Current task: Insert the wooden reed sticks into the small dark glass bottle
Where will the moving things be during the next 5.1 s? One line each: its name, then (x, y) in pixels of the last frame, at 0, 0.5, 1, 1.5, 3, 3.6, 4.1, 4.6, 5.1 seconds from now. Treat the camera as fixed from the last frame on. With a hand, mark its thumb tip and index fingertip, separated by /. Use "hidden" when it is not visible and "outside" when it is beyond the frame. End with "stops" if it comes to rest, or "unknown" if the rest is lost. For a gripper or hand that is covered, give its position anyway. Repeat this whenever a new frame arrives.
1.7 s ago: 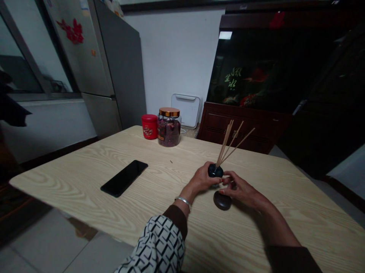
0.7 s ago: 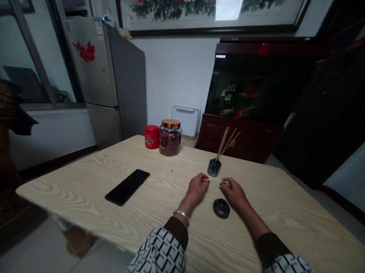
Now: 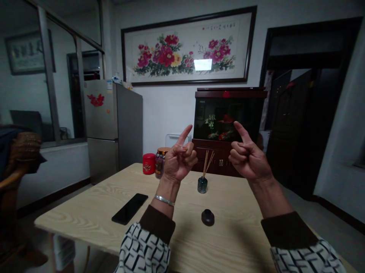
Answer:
small dark glass bottle: (202, 185) (202, 185) (202, 185) (203, 186) (199, 194) stops
round dark brown cap: (208, 218) (208, 218) (208, 218) (208, 218) (207, 214) (200, 185) stops
bunch of wooden reed sticks: (207, 163) (207, 163) (207, 163) (209, 164) (231, 210) stops
left hand: (188, 151)/(191, 129) (188, 173)/(188, 150) (195, 187)/(197, 182) (200, 195)/(194, 184) (206, 200)/(200, 191) stops
right hand: (239, 146)/(235, 124) (237, 169)/(234, 149) (213, 184)/(210, 182) (200, 187)/(203, 180) (208, 220)/(204, 210) (201, 187)/(203, 183) (196, 188)/(201, 183) (197, 187)/(198, 180) (198, 190)/(199, 177)

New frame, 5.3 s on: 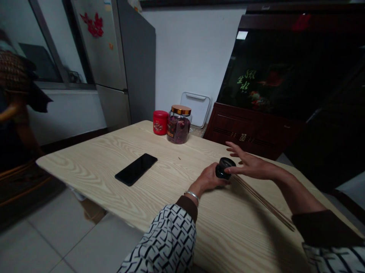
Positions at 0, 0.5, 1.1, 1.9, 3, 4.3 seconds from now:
small dark glass bottle: (223, 173) (222, 172) (221, 174) (294, 243) (222, 172) (223, 173)
round dark brown cap: (227, 163) (226, 164) (226, 164) (299, 207) (224, 162) (226, 162)
left hand: (230, 184)/(223, 168) (228, 184)/(223, 168) (228, 186)/(222, 166) (275, 22)/(260, 117) (232, 182)/(224, 169) (230, 183)/(223, 170)
right hand: (223, 168)/(224, 142) (228, 171)/(220, 152) (225, 168)/(222, 156) unknown

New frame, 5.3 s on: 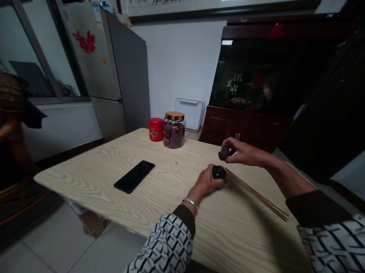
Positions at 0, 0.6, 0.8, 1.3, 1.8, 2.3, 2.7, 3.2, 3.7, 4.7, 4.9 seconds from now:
round dark brown cap: (226, 153) (231, 199) (228, 200) stops
wooden reed stick: hidden hidden hidden (253, 189) (271, 148) (241, 144) (233, 151) stops
wooden reed stick: hidden hidden hidden hidden hidden hidden hidden hidden (246, 180) (245, 147) (237, 150)
right hand: (227, 161)/(221, 149) (229, 205)/(234, 192) (239, 195)/(241, 185) (255, 189)/(253, 192) (267, 153)/(267, 154) (238, 149)/(238, 151) (230, 160)/(229, 162) (249, 183)/(247, 185) (249, 180)/(245, 178) (239, 152)/(238, 152) (235, 157)/(232, 158)

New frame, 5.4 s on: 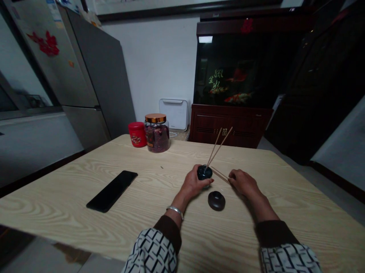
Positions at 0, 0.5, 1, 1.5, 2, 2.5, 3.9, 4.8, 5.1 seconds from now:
wooden reed stick: (228, 178) (238, 156) (257, 142) (237, 137) (217, 144) hidden hidden hidden hidden
wooden reed stick: hidden hidden hidden hidden hidden (230, 183) (213, 148) hidden hidden
wooden reed stick: hidden hidden hidden hidden hidden hidden hidden (231, 183) (249, 146)
right hand: (231, 179)/(231, 179) (242, 160)/(241, 160) (256, 141)/(267, 140) (232, 138)/(243, 138) (225, 171)/(225, 172) (234, 182)/(233, 185) (211, 160)/(212, 162) (234, 182)/(232, 182) (243, 154)/(244, 152)

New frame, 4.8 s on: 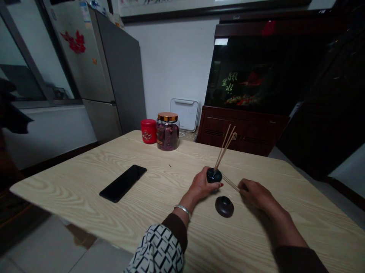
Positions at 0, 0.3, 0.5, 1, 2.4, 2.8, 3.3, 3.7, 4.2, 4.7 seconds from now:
small dark glass bottle: (214, 177) (213, 176) (213, 177) (214, 177) (213, 177) (214, 176) (214, 177) (214, 177) (216, 169) (217, 164)
bunch of wooden reed sticks: hidden hidden hidden hidden hidden hidden (225, 146) (225, 146) (228, 140) (230, 136)
wooden reed stick: (240, 190) (265, 154) (265, 146) (233, 145) hidden hidden hidden hidden hidden hidden
wooden reed stick: hidden (243, 199) (243, 199) (243, 199) (242, 173) (252, 142) (225, 148) hidden hidden hidden
left hand: (223, 185)/(214, 172) (223, 186)/(214, 171) (223, 186)/(214, 172) (223, 185)/(214, 172) (223, 185)/(214, 172) (223, 185)/(214, 172) (222, 185)/(214, 172) (222, 185)/(214, 172) (215, 187)/(204, 164) (209, 179)/(209, 171)
right hand: (243, 189)/(241, 189) (258, 161)/(259, 159) (254, 152)/(257, 150) (226, 156)/(227, 155) (244, 174)/(243, 171) (242, 150)/(244, 149) (220, 163)/(221, 164) (219, 171)/(221, 166) (215, 170)/(218, 162) unknown

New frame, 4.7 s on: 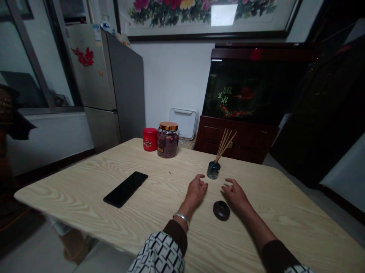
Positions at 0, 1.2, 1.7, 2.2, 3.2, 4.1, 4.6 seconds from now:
small dark glass bottle: (213, 170) (213, 170) (213, 170) (213, 174) (211, 184) stops
round dark brown cap: (221, 210) (221, 210) (221, 210) (221, 210) (221, 210) (224, 203) (215, 173)
bunch of wooden reed sticks: (224, 145) (224, 145) (224, 145) (227, 148) (235, 154) (246, 216) (246, 216)
left hand: (207, 185)/(207, 177) (221, 168)/(213, 124) (214, 164)/(214, 143) (209, 184)/(207, 174) (219, 193)/(213, 178) stops

